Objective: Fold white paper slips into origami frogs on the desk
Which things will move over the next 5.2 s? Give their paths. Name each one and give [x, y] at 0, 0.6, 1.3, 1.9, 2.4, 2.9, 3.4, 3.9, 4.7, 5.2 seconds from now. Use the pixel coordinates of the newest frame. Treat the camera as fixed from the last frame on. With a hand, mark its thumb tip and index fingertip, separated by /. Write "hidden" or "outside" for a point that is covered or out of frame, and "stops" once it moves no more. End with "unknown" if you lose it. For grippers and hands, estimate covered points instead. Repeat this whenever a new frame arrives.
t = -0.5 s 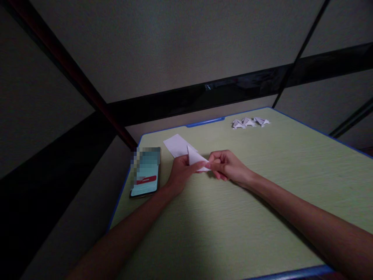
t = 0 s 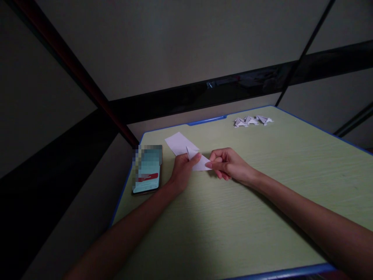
white paper slip: [200, 162] [199, 164] [197, 165] [197, 165] [195, 164] [198, 165] [218, 180] [213, 174] [220, 163] [220, 163]
left hand: [202, 155]/[201, 163] [204, 156]/[203, 159] [194, 151]/[201, 156] [191, 151]/[199, 155] [188, 148]/[191, 159] [194, 148]/[193, 157] [213, 164]/[208, 179] [213, 162]/[207, 176] [216, 166]/[211, 177] [216, 165]/[214, 182]
right hand: [205, 167]/[214, 168] [204, 169]/[211, 170] [204, 170]/[212, 171] [204, 170]/[211, 173] [201, 169]/[209, 172] [206, 165]/[212, 168] [206, 157]/[214, 165] [212, 152]/[217, 162] [219, 144]/[222, 153] [220, 142]/[223, 152]

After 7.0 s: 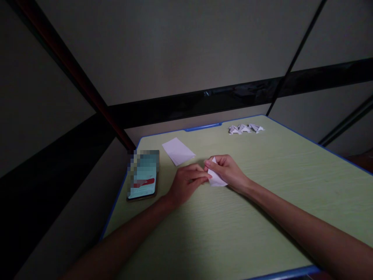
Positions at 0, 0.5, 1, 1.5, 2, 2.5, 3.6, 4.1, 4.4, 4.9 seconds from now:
white paper slip: [216, 177] [210, 175] [208, 179] [206, 179] [204, 169] [203, 168] stops
left hand: [209, 177]/[214, 180] [208, 171]/[206, 177] [204, 173]/[202, 179] [205, 171]/[201, 177] [201, 166]/[199, 164] [201, 165]/[202, 168] [199, 165]/[200, 164] [198, 165]/[200, 165] [198, 164]/[200, 167] [199, 164]/[201, 176]
right hand: [204, 163]/[206, 171] [205, 167]/[208, 161] [212, 170]/[207, 167] [211, 174]/[206, 167] [206, 163]/[207, 160] [206, 162]/[205, 160] [204, 161]/[204, 160] [205, 162]/[204, 160] stops

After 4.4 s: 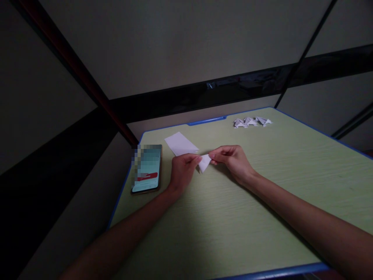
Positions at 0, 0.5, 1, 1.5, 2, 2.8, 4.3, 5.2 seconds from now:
white paper slip: [205, 163] [204, 161] [206, 157] [204, 156] [208, 167] [209, 165] [213, 161] [211, 166]
left hand: [202, 158]/[203, 161] [202, 158]/[204, 170] [206, 162]/[208, 168] [200, 158]/[197, 170] [207, 165]/[201, 178] [207, 161]/[199, 176] [201, 157]/[202, 169] [207, 173]/[210, 178]
right hand: [208, 156]/[209, 157] [210, 154]/[210, 155] [213, 151]/[214, 152] [211, 154]/[212, 154] [206, 163]/[211, 168] [207, 159]/[210, 168] [208, 160]/[219, 164] [210, 154]/[212, 169]

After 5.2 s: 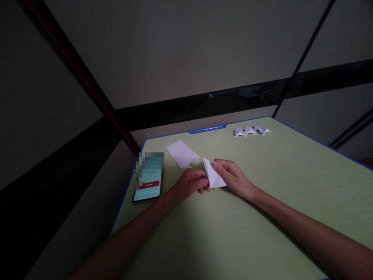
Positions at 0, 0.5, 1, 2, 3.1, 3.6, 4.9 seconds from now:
white paper slip: [213, 175] [206, 174] [208, 166] [212, 174] [205, 182] [203, 184] [205, 185]
left hand: [209, 182]/[212, 188] [206, 173]/[203, 180] [209, 172]/[208, 177] [209, 193]/[210, 191] [205, 171]/[207, 163] [198, 171]/[201, 169] [203, 174]/[206, 173]
right hand: [212, 164]/[214, 178] [203, 185]/[196, 167] [214, 159]/[216, 152] [215, 161]/[219, 157] [210, 168]/[213, 166] [222, 167]/[218, 165] [222, 167]/[222, 175]

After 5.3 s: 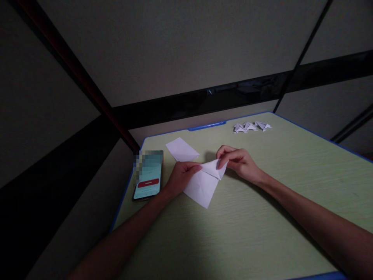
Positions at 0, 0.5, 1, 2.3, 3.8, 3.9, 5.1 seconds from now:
white paper slip: [205, 182] [204, 191] [205, 187] [210, 182] [207, 185] stops
left hand: [201, 167]/[204, 172] [206, 170]/[201, 182] [204, 168]/[202, 179] [205, 167]/[204, 177] [209, 170]/[208, 170] [208, 169]/[207, 171] [203, 166]/[204, 174]
right hand: [221, 164]/[220, 170] [220, 169]/[216, 178] [219, 165]/[212, 168] [213, 163]/[213, 165] [208, 166]/[205, 161] [210, 167]/[204, 160] [213, 160]/[209, 158]

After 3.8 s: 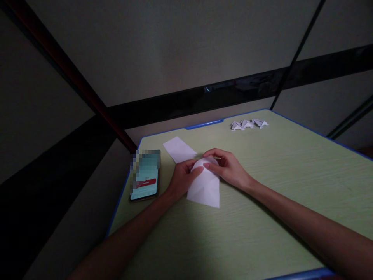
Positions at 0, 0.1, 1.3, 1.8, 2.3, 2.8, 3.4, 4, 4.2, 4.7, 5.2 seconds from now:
white paper slip: [205, 184] [205, 184] [203, 184] [206, 188] [204, 179] [212, 182] [217, 188] [211, 185] [208, 188] stops
left hand: [206, 169]/[205, 169] [205, 168]/[204, 170] [200, 166]/[201, 173] [204, 169]/[205, 177] [199, 163]/[198, 172] [205, 168]/[200, 179] [207, 172]/[202, 181] [203, 167]/[204, 173] [204, 167]/[205, 173] [203, 165]/[201, 172] [205, 167]/[202, 171]
right hand: [205, 165]/[202, 160] [207, 166]/[201, 159] [210, 159]/[206, 157] [206, 167]/[211, 170] [215, 157]/[209, 154] [214, 161]/[208, 162] [214, 164]/[208, 167] [207, 164]/[208, 169] [205, 169]/[207, 169] [205, 170]/[209, 172] [206, 170]/[211, 172]

